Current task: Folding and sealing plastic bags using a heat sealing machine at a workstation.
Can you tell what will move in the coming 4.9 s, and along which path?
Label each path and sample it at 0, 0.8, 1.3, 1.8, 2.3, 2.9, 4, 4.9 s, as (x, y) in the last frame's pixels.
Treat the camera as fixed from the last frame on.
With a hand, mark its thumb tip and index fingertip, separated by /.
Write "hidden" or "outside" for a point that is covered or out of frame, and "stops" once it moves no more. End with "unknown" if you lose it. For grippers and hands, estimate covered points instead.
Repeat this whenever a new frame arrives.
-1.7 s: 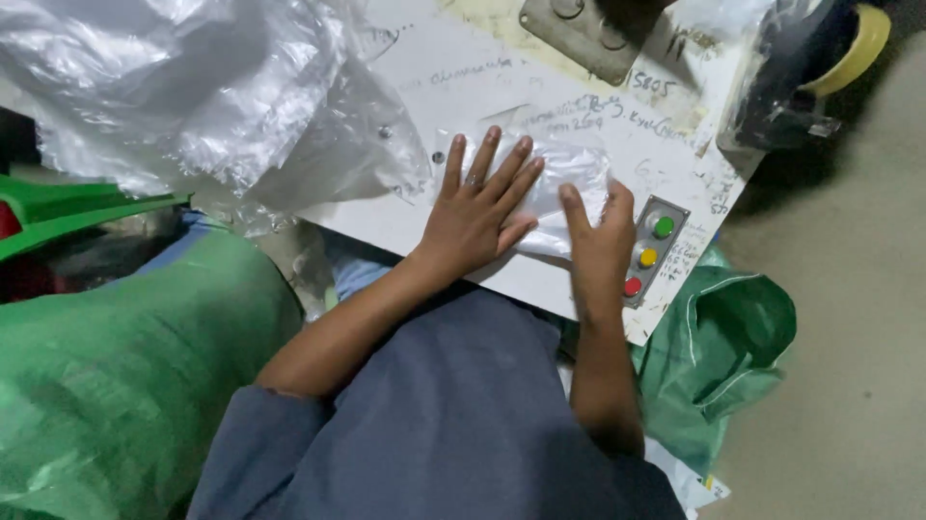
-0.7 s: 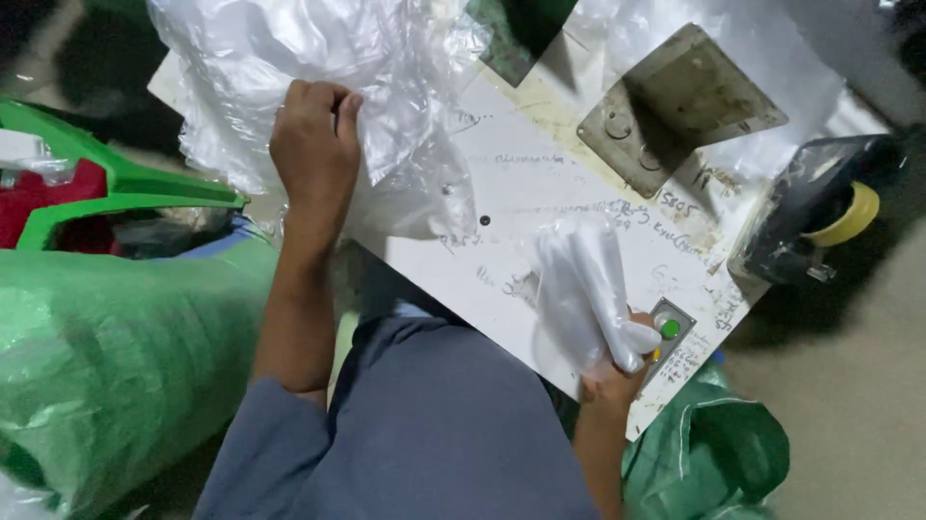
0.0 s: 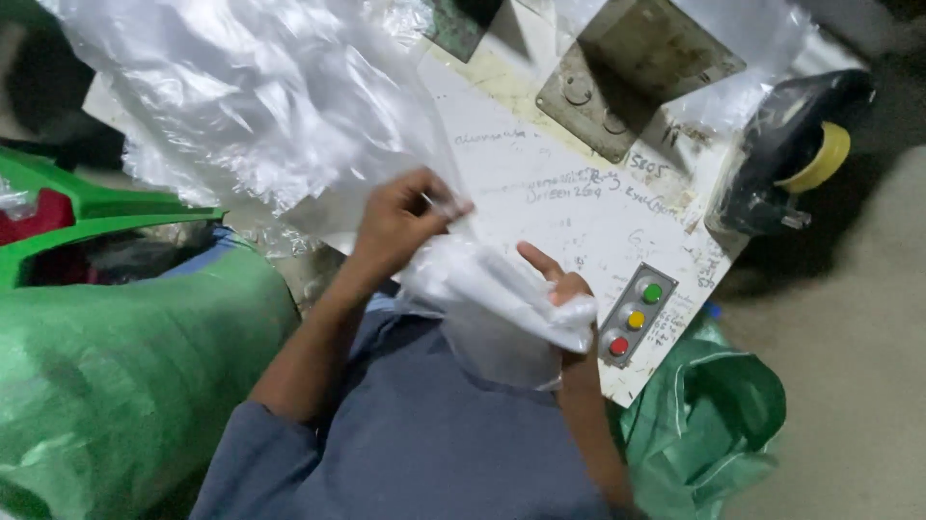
folded stack of clear plastic bags: (499, 300) (578, 255) (560, 225) (573, 231) (536, 264) (521, 296) (521, 292) (556, 229)
clear plastic wrapper bag: (383, 137) (569, 218) (559, 210) (594, 227) (547, 238) (528, 283) (524, 286) (556, 229)
left hand: (458, 201)/(449, 203) (607, 310)/(607, 301) (633, 347)/(620, 338) (550, 275)/(581, 239) (538, 327)/(536, 245) (542, 260)/(542, 228) (531, 249)/(521, 235) (572, 290)/(556, 294)
right hand: (553, 320)/(553, 292) (571, 310)/(606, 290) (580, 296)/(569, 281) (519, 276)/(530, 235) (550, 248)/(558, 211) (546, 266)/(587, 208) (566, 248)/(575, 225) (735, 260)/(718, 280)

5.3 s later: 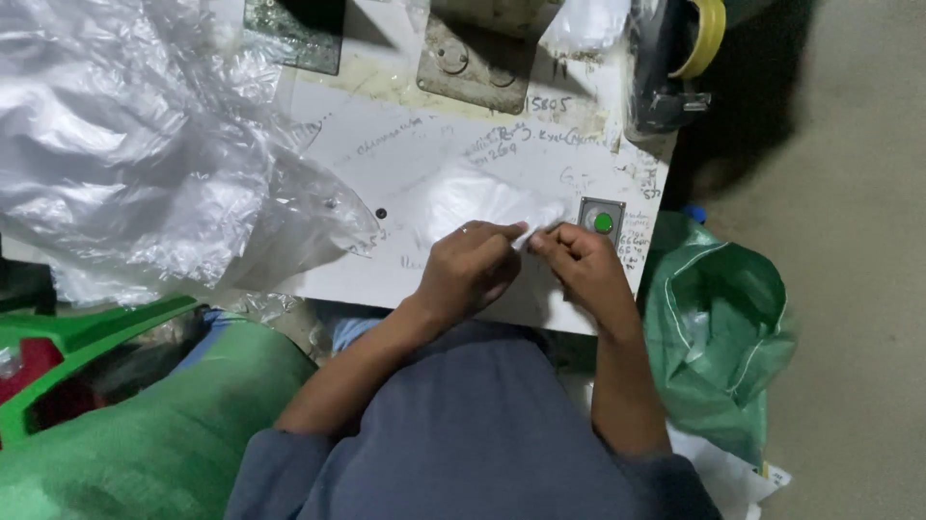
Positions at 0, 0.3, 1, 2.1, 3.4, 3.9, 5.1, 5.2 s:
folded stack of clear plastic bags: (480, 209) (500, 265) (872, 301) hidden hidden hidden hidden hidden
clear plastic wrapper bag: (480, 209) (500, 265) (872, 301) hidden hidden hidden hidden hidden
stack of clear plastic bags: hidden hidden hidden outside outside outside (625, 135) (589, 164)
stack of clear plastic bags: hidden hidden hidden outside outside outside (401, 212) (413, 223)
left hand: (518, 243)/(506, 253) (490, 230)/(476, 207) (501, 251)/(504, 230) (486, 214)/(484, 199) (469, 184)/(475, 173) outside (404, 136)/(376, 111) (415, 161)/(353, 110)
right hand: (536, 234)/(540, 258) (501, 229)/(515, 245) (852, 327)/(874, 348) (479, 212)/(469, 231) (474, 216)/(472, 225) (616, 7)/(617, 4) (696, 242)/(720, 140) (684, 222)/(712, 195)

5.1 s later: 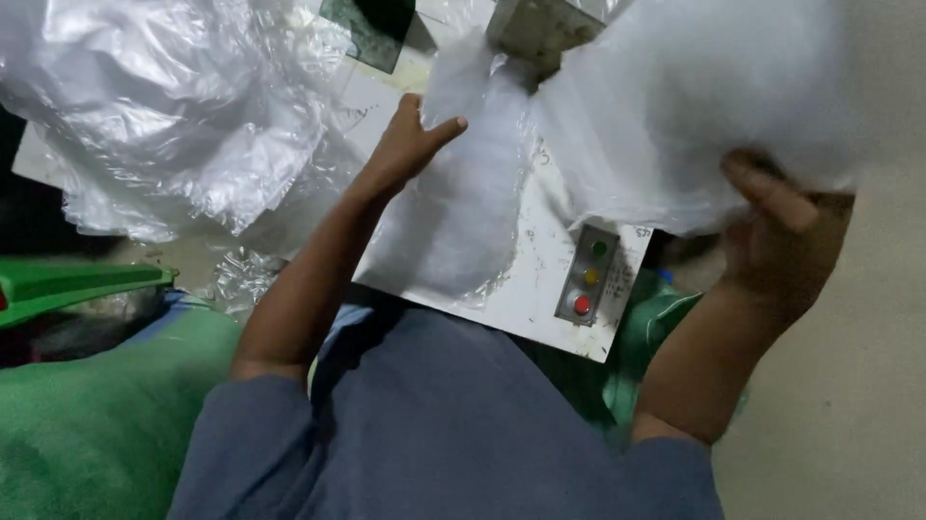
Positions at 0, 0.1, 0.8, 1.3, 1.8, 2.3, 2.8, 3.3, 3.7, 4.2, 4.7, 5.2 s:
stack of clear plastic bags: (694, 123) (651, 152) (497, 338) (507, 289) (471, 242) (542, 246) (565, 254) (488, 253) (476, 267) (489, 208) (490, 274) (492, 265)
stack of clear plastic bags: (456, 188) (465, 199) (492, 129) stops
clear plastic wrapper bag: hidden hidden hidden hidden hidden hidden hidden (384, 190) (429, 200) (480, 193) (497, 273) (498, 266)
left hand: (461, 130)/(434, 108) (464, 155)/(416, 102) (457, 340)/(446, 341) (468, 268)/(439, 232) (472, 219)/(469, 226) (433, 434)/(492, 441) (265, 121)/(243, 141) (446, 231)/(442, 250) (473, 228)/(472, 229) (552, 274)/(549, 262) (492, 271)/(501, 234) (492, 268)/(491, 226)
right hand: (715, 242)/(739, 164) (700, 233)/(727, 210) (497, 331)/(466, 325) (555, 310)/(534, 289) (524, 299)/(522, 251) (526, 268)/(532, 242) (543, 271)/(560, 250) (473, 275)/(487, 258) (482, 291)/(479, 259) (528, 276)/(512, 254) (530, 261)/(535, 245) (526, 245)/(533, 216)

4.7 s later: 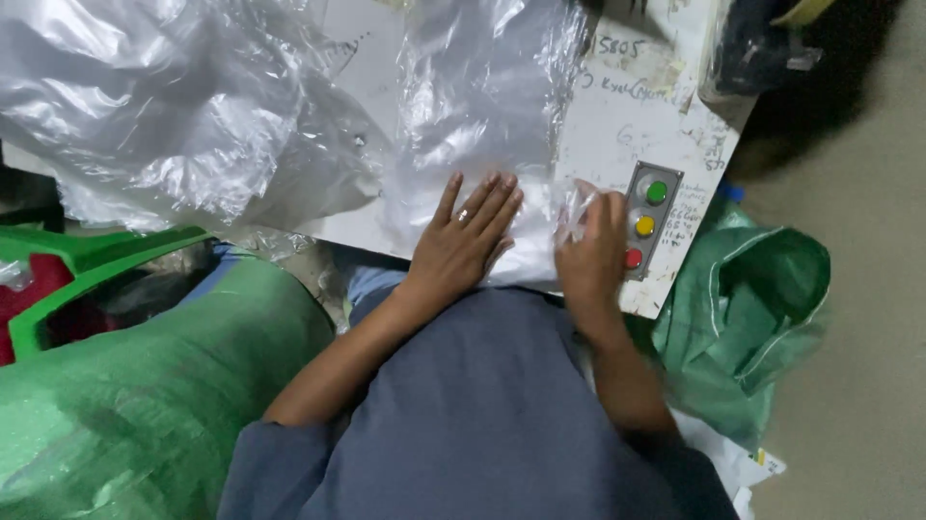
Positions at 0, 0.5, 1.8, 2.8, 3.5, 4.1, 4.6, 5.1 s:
stack of clear plastic bags: (514, 238) (517, 227) (505, 227) (505, 227) (519, 229) (530, 231) (529, 203) (522, 185)
stack of clear plastic bags: (485, 94) (485, 94) (493, 114) (500, 332) (533, 198) (657, 160) (511, 156) (521, 152)
clear plastic wrapper bag: (524, 234) (524, 226) (505, 227) (505, 227) (519, 229) (530, 231) (529, 203) (522, 185)
left hand: (517, 233)/(527, 189) (518, 228)/(515, 177) (493, 71)/(423, 62) (479, 292)/(451, 346) (479, 214)/(434, 163) (482, 239)/(471, 195) (504, 193)/(503, 167) (514, 190)/(509, 136)
right hand: (565, 215)/(571, 195) (559, 198)/(568, 159) (569, 115)/(605, 95) (533, 316)/(509, 272) (566, 222)/(566, 216) (641, 207)/(660, 194) (549, 167)/(579, 134) (533, 152)/(549, 110)

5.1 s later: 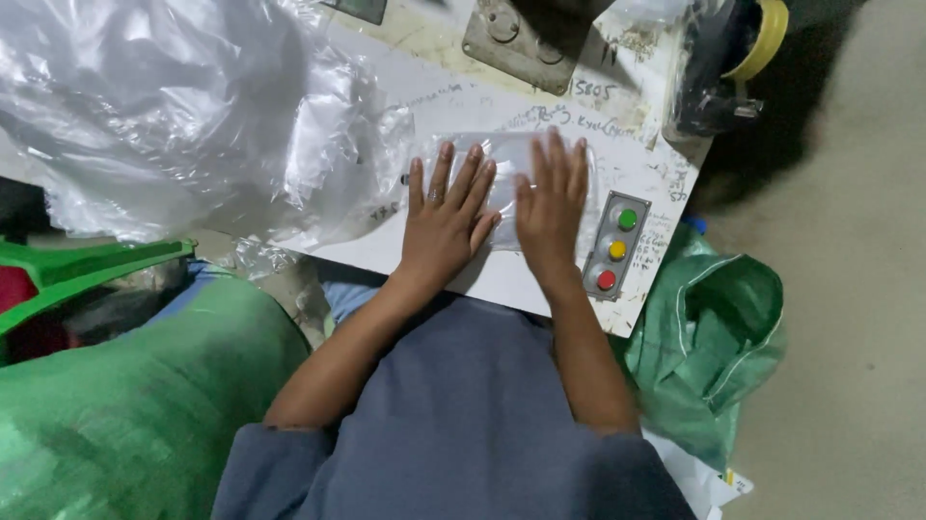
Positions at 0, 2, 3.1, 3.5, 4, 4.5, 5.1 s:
stack of clear plastic bags: (506, 209) (489, 257) (505, 189) (512, 191) (496, 242) (493, 239) (498, 264)
stack of clear plastic bags: (509, 176) (487, 239) (507, 182) (514, 188) (499, 238) (496, 235) (501, 260)
clear plastic wrapper bag: (506, 209) (489, 257) hidden hidden hidden hidden hidden
clear plastic wrapper bag: hidden (412, 164) (498, 167) (529, 183) (504, 212) (505, 218) (502, 255)
left hand: (499, 214)/(495, 164) (454, 181)/(451, 186) (572, 263)/(578, 250) (520, 226)/(536, 191) (507, 203)/(517, 164) (496, 190)/(493, 175) (497, 210)/(489, 197)
right hand: (517, 179)/(531, 142) (481, 252)/(497, 217) (564, 244)/(550, 249) (562, 206)/(580, 166) (519, 217)/(549, 167) (476, 259)/(489, 226) (518, 220)/(524, 208)

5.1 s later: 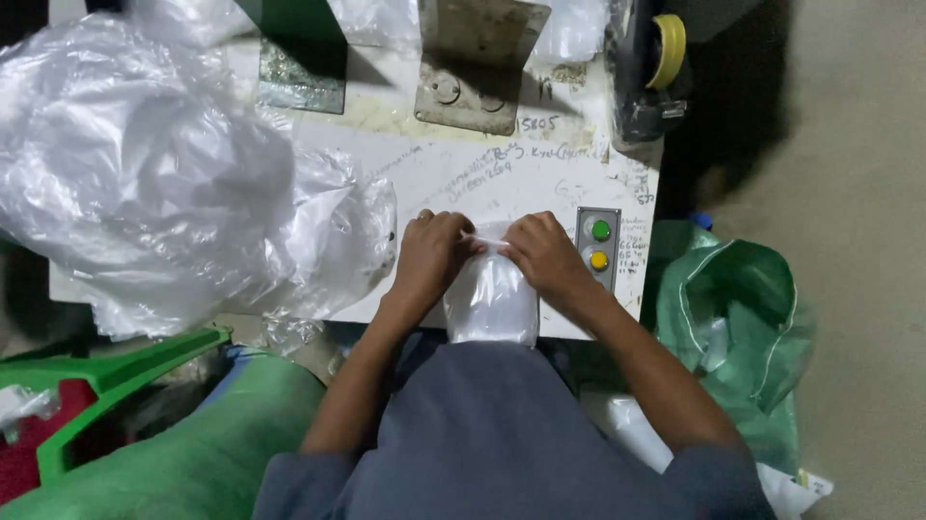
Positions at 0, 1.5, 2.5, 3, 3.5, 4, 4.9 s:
large pile of clear plastic bags: (166, 173) (166, 173) (166, 173) (102, 177) (82, 176) (75, 195) (75, 195)
stack of clear plastic bags: (492, 293) (511, 253) hidden hidden hidden hidden hidden
stack of clear plastic bags: (492, 289) (511, 250) hidden hidden hidden hidden hidden
clear plastic wrapper bag: (492, 285) (511, 253) hidden hidden hidden hidden hidden
stack of clear plastic bags: hidden hidden (198, 4) (198, 4) (198, 4) (198, 4) outside
left hand: (479, 245)/(470, 235) (549, 282)/(549, 281) (175, 230)/(113, 263) (39, 195)/(20, 213) (179, 187)/(80, 145) (285, 238)/(252, 203) outside
right hand: (499, 250)/(503, 239) (574, 268)/(582, 276) (381, 202)/(402, 165) (204, 201)/(211, 150) (202, 204)/(210, 163) (434, 238)/(438, 220) outside

